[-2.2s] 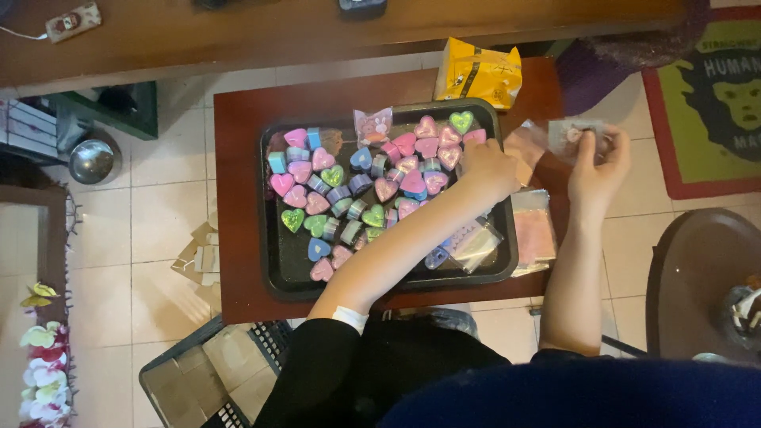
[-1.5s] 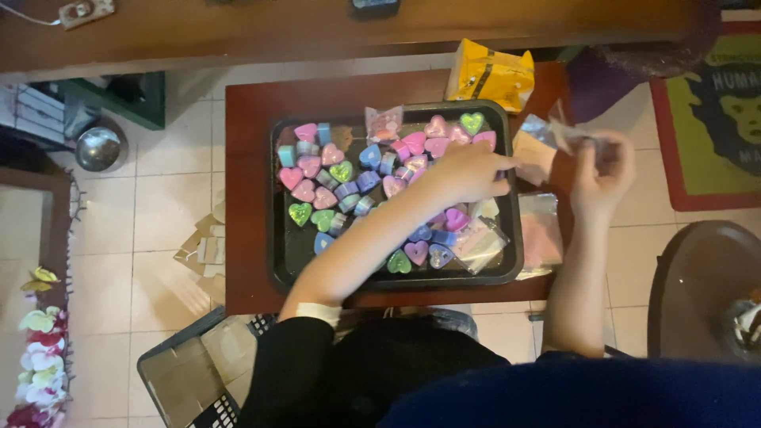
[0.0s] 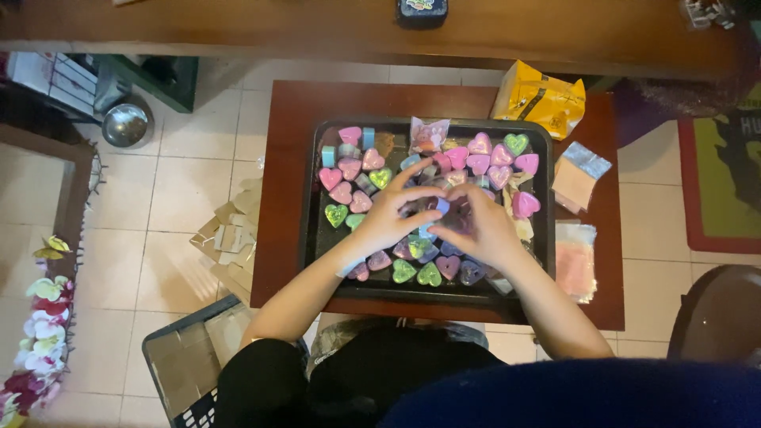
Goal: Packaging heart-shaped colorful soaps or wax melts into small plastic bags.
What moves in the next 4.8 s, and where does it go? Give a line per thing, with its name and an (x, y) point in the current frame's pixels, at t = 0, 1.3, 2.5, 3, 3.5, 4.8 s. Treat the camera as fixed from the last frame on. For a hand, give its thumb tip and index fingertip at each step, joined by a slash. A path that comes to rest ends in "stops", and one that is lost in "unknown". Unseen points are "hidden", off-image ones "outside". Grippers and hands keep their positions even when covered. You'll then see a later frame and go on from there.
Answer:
blue patterned plastic bag: (426, 224) (422, 223) (428, 225) (430, 211) (430, 208) (442, 209)
left hand: (437, 216)/(444, 194) (432, 210)/(417, 155) (441, 220)/(434, 169) (436, 205)/(430, 164) (428, 199)/(428, 169) (424, 193)/(429, 182)
right hand: (435, 228)/(452, 199) (447, 205)/(465, 187) (444, 216)/(462, 196) (452, 211)/(454, 201) (440, 218)/(450, 201) (464, 198)/(465, 188)

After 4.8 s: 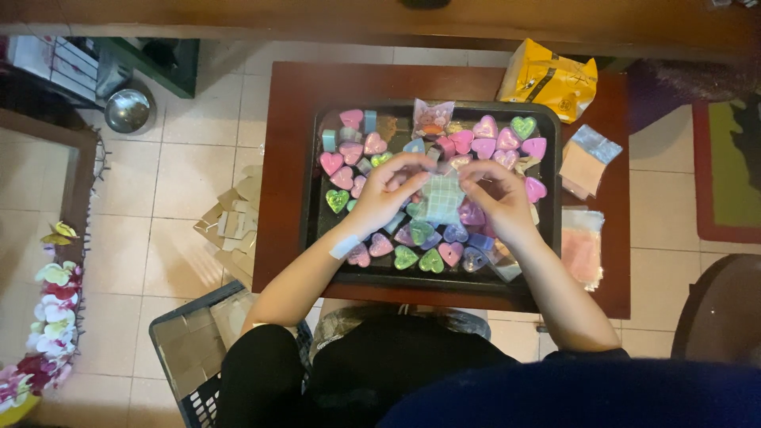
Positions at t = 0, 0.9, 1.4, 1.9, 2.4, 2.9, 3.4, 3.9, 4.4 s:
blue patterned plastic bag: (441, 197) (439, 190) (421, 163) (410, 117) (395, 112) stops
beige wiping cloth: (526, 168) (526, 168) (526, 168) (526, 168) (526, 168) (512, 199) (504, 196) (455, 199) (445, 152)
left hand: (423, 180)/(428, 169) (424, 184)/(427, 148) (418, 179)/(423, 154) (411, 129)/(398, 107) (406, 169)/(410, 152) (450, 196)/(461, 166) (448, 192)/(447, 158) (442, 193)/(442, 162) (441, 187)/(453, 178)
right hand: (465, 185)/(465, 176) (462, 189)/(464, 183) (464, 180)/(474, 160) (461, 178)/(472, 155) (538, 155)/(540, 139) (517, 186)/(521, 170) (502, 188)/(505, 176) (457, 202)/(458, 158) (458, 205)/(452, 170)

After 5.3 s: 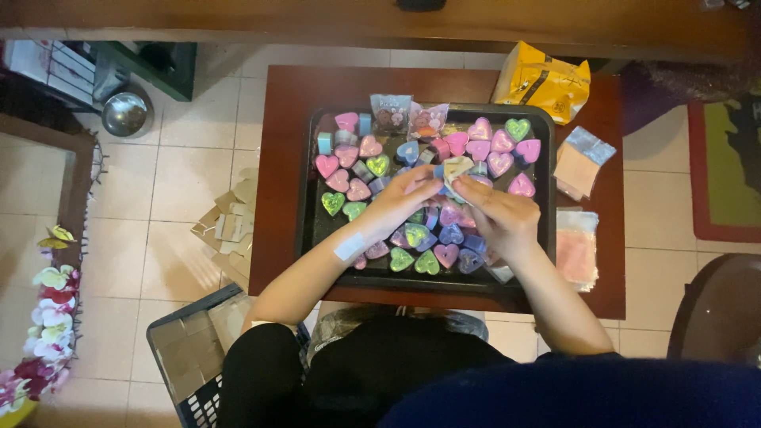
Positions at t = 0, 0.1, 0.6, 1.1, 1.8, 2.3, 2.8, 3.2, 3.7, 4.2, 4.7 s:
pink and blue layered heart soap: (440, 177) (440, 176) (453, 186) (442, 185) (413, 137) (416, 140) (417, 139) (437, 149) (595, 185) (620, 167) (619, 153)
beige wiping cloth: (457, 174) (458, 170) (455, 211) (427, 218) (389, 221) stops
magenta heart soap: (522, 185) (522, 185) (522, 185) (522, 185) (519, 179) (412, 200) (420, 212) stops
pale pink patterned plastic bag: hidden hidden hidden hidden hidden hidden hidden (580, 157) (608, 154) (663, 146) (706, 134)
left hand: (439, 185)/(451, 176) (437, 184)/(448, 177) (447, 202)/(454, 177) (445, 195)/(440, 162) (414, 150)/(408, 124) (420, 151)/(414, 125) (420, 155)/(412, 124) (435, 163)/(433, 125) (583, 200)/(590, 169) (606, 176)/(614, 144) (615, 166)/(598, 144)
right hand: (466, 201)/(459, 183) (463, 196)/(457, 176) (460, 200)/(461, 166) (447, 208)/(440, 179) (510, 197)/(523, 169) (416, 216)/(410, 183) (552, 174)/(564, 140) (573, 182)/(576, 168) (624, 152)/(617, 154) (693, 140)/(683, 141) (732, 138)/(722, 136)

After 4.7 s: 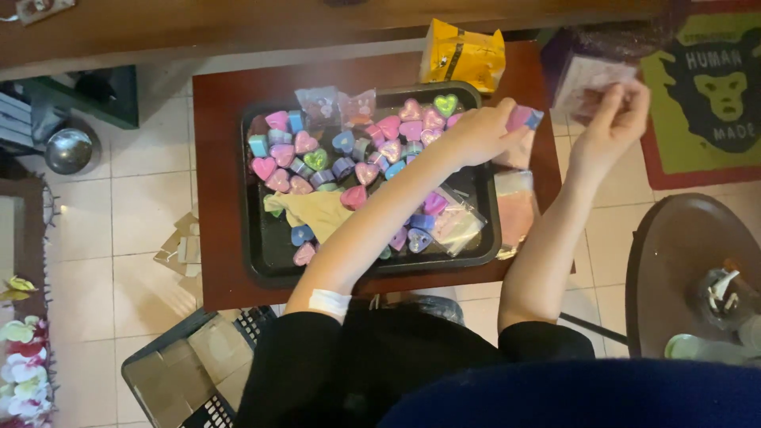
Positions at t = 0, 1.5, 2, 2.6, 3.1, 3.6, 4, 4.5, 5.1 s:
pink and blue layered heart soap: (523, 118) (321, 160) (262, 143) (259, 150) (255, 147) (257, 143) (252, 154) (251, 145) (248, 141)
pale pink patterned plastic bag: (593, 87) (304, 187) (227, 155) (231, 175) (232, 169) (237, 167) (240, 168) (235, 159) (236, 160)
left hand: (525, 131)/(509, 112) (306, 182)/(306, 153) (231, 159)/(209, 144) (241, 178)/(219, 177) (236, 175)/(209, 173) (251, 178)/(223, 168) (254, 176)/(220, 154) (253, 160)/(230, 135) (259, 162)/(238, 133)
right hand: (616, 87)/(607, 86) (325, 180)/(329, 149) (262, 157)/(267, 129) (258, 165)/(268, 143) (256, 153)/(266, 137) (261, 142)/(270, 135) (262, 159)/(274, 142) (245, 160)/(268, 131) (243, 163)/(263, 119)

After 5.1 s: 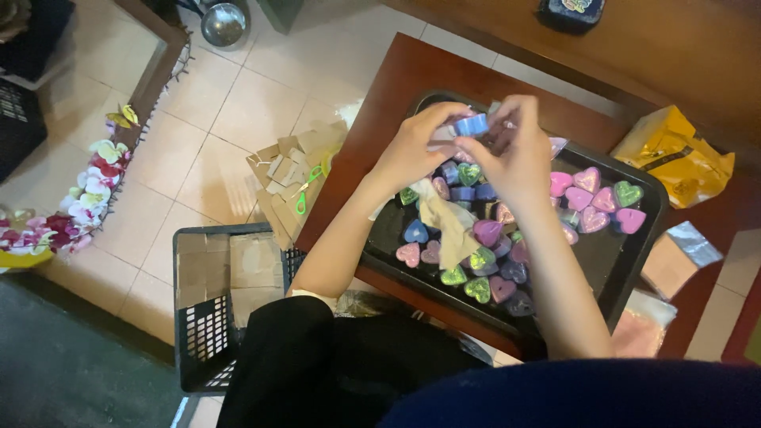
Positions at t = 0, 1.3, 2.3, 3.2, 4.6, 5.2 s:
pink and blue layered heart soap: (471, 125) (454, 122) (452, 120) hidden hidden hidden
pale pink patterned plastic bag: (447, 136) (452, 142) (444, 146) (470, 138) (530, 186) (531, 189)
left hand: (461, 147)/(467, 112) (468, 141)/(458, 87) (452, 138)/(443, 100) (452, 123)/(453, 113) (523, 173)/(527, 150) (516, 165)/(534, 154)
right hand: (455, 142)/(504, 115) (480, 124)/(493, 103) (468, 127)/(469, 124) (497, 122)/(497, 106) (557, 181)/(565, 168) (562, 182)/(560, 175)

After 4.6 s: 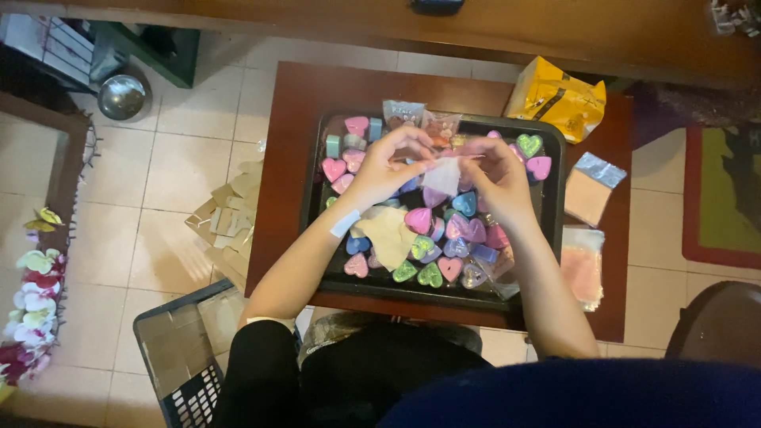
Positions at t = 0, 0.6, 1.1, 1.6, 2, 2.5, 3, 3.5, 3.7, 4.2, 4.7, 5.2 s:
pale pink patterned plastic bag: (442, 176) (445, 178) (448, 178) (445, 169) (460, 158) (475, 134) (462, 134) (465, 138) (469, 138) (473, 137) (460, 139) (445, 166)
left hand: (430, 167)/(427, 144) (425, 160)/(435, 146) (426, 168)/(435, 160) (431, 167)/(439, 160) (450, 194)/(454, 180) (410, 143)/(415, 131) (409, 142)/(413, 128) (412, 144)/(415, 134) (412, 144)/(415, 134) (413, 148)/(416, 137) (438, 165)/(442, 133) (437, 165)/(443, 139)
right hand: (464, 164)/(467, 150) (469, 164)/(465, 158) (463, 170)/(466, 159) (467, 165)/(479, 145) (470, 163)/(473, 145) (488, 127)/(484, 117) (470, 127)/(465, 118) (477, 134)/(475, 113) (475, 135)/(479, 117) (492, 137)/(495, 118) (440, 172)/(444, 151) (463, 162)/(466, 148)

